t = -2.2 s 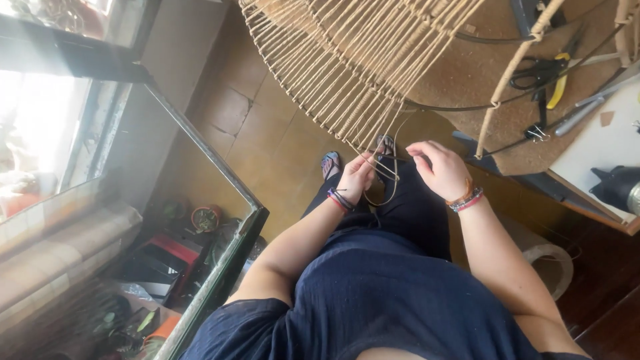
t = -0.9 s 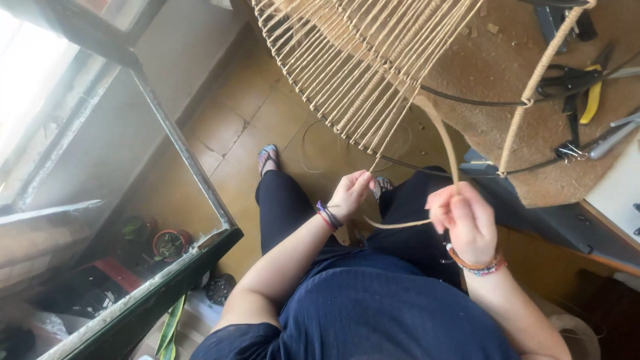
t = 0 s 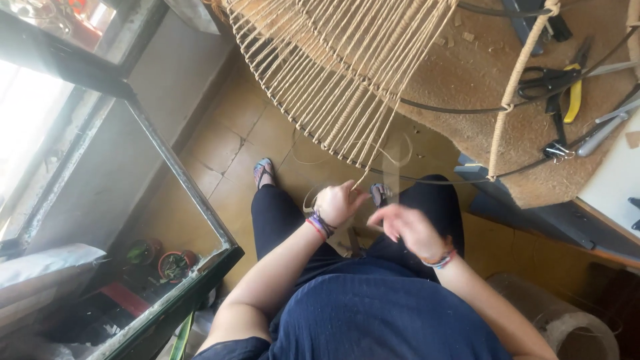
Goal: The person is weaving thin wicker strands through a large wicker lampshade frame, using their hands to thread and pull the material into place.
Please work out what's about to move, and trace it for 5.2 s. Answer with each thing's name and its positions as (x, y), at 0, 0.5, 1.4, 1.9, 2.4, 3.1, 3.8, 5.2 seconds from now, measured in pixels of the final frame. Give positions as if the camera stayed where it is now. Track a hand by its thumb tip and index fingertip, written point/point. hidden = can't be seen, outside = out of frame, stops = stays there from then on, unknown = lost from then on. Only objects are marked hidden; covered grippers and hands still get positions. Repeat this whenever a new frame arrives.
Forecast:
thin tan wicker strand: (385, 200) (377, 242) (414, 203) (386, 215) (393, 187) (402, 123) (395, 136) (420, 112)
left hand: (368, 195)/(354, 196) (368, 196)/(358, 215) (374, 201)/(358, 208) (368, 199)/(352, 197) (375, 165)/(377, 177) (409, 114)/(405, 99) (380, 161)/(378, 165) (392, 133)/(371, 131)
right hand: (395, 213)/(372, 216) (383, 215)/(382, 223) (394, 211)/(378, 190) (413, 200)/(387, 193) (416, 180)/(412, 178) (436, 82)/(423, 84) (435, 110)/(418, 106) (447, 66)/(419, 60)

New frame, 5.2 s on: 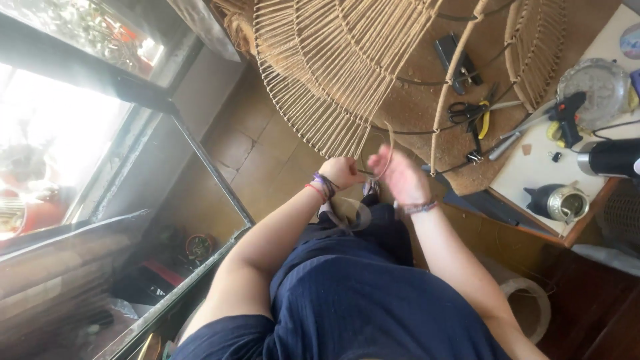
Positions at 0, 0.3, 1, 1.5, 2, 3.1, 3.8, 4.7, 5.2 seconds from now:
thin tan wicker strand: (382, 172) (375, 182) (357, 196) (367, 153) (384, 174) (384, 159) (373, 151) (380, 180) (366, 179)
left hand: (366, 181)/(353, 176) (360, 155)/(363, 167) (357, 154)/(367, 170) (357, 172)/(363, 150) (345, 170)/(357, 147) (369, 156)/(367, 134) (374, 83)/(370, 89) (347, 133)/(347, 133) (362, 148)/(365, 155)
right hand: (395, 153)/(380, 144) (380, 207)/(372, 205) (371, 188)/(365, 193) (389, 135)/(380, 141) (402, 211)/(400, 207) (360, 121)/(364, 129) (398, 75)/(391, 79) (397, 143)/(389, 145) (373, 186)/(367, 191)

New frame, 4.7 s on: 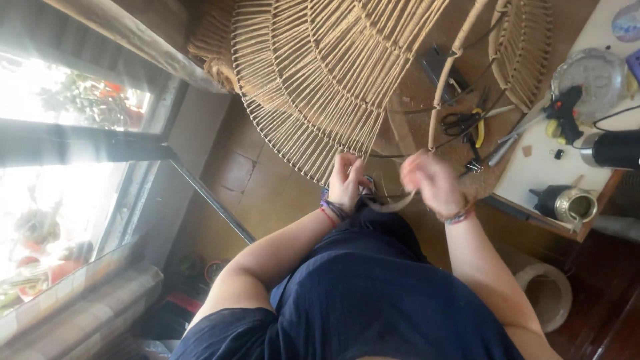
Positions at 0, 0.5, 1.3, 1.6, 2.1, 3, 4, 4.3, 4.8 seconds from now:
thin tan wicker strand: (400, 203) (383, 200) (391, 191) (384, 199) (381, 199) (373, 169) (378, 142) (387, 155) (373, 145)
left hand: (360, 161)/(360, 161) (375, 171)/(379, 177) (370, 186)/(360, 174) (372, 166)/(373, 179) (376, 182)/(363, 170) (359, 153)/(367, 155) (384, 138)/(381, 129) (380, 163)/(379, 153) (407, 61)/(398, 59)
right hand: (411, 166)/(403, 168) (392, 206)/(386, 212) (407, 159)/(390, 149) (386, 206)/(384, 204) (399, 180)/(387, 167) (378, 146)/(377, 114) (366, 119)/(370, 122) (375, 98)/(374, 99) (386, 88)/(391, 90)

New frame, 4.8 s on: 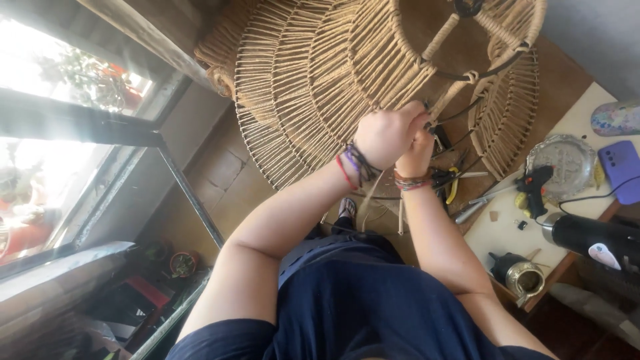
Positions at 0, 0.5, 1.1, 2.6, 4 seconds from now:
thin tan wicker strand: (375, 185) (384, 187) (373, 206) (366, 210) (377, 201)
left hand: (425, 119)/(417, 114) (369, 206)/(367, 207) (362, 183)/(368, 191) (337, 199)/(342, 183) (386, 173)/(381, 172)
right hand: (398, 133)/(402, 135) (419, 116)/(404, 124) (363, 227)/(362, 230) (412, 168)/(408, 142) (371, 149)/(374, 158)

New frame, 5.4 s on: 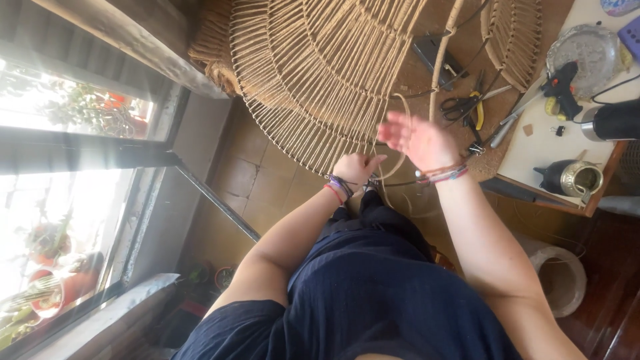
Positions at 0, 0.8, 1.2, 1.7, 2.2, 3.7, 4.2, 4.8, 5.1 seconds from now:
thin tan wicker strand: (396, 165) (385, 197) (384, 192) (406, 155) (392, 187) (397, 154) (395, 223) (386, 226) (401, 170)
left hand: (384, 157)/(367, 173) (374, 153)/(379, 178) (371, 156)/(379, 170) (364, 148)/(369, 147) (365, 151)/(363, 149) (389, 157)/(399, 154) (371, 156)/(380, 166) (374, 159)/(381, 179) (386, 179)/(371, 181)
right hand: (410, 119)/(388, 113) (396, 204)/(402, 215) (398, 168)/(395, 178) (452, 135)/(446, 153) (425, 188)/(420, 184) (415, 124)/(409, 127) (406, 190)/(399, 187) (394, 195)/(394, 199) (425, 117)/(406, 109)

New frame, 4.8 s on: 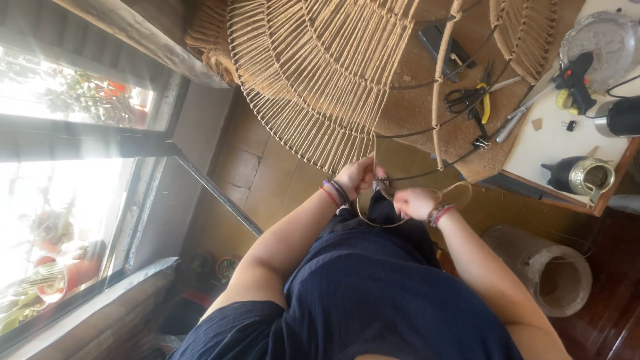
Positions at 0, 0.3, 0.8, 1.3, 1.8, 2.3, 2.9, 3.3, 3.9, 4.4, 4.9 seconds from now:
thin tan wicker strand: (385, 225) (401, 169) (397, 176) (402, 192) (384, 194) (375, 218) (359, 198) (355, 240) (363, 221) (358, 230) (365, 238)
left hand: (374, 157)/(381, 177) (386, 178)/(371, 180) (388, 180)/(373, 185) (386, 181)/(372, 184) (362, 189)/(365, 186) (357, 188)/(362, 191) (375, 175)/(367, 156) (343, 210)/(351, 206) (359, 223)/(348, 223) (356, 222)/(356, 221) (352, 222)/(361, 236)
right hand: (393, 194)/(393, 198) (426, 116)/(407, 108) (413, 124)/(401, 125) (418, 119)/(409, 109) (421, 203)/(415, 193) (399, 178)/(392, 170) (360, 193)/(360, 195) (352, 258)/(352, 262) (369, 232)/(356, 222) (367, 238)/(358, 236) (368, 230)/(374, 231)

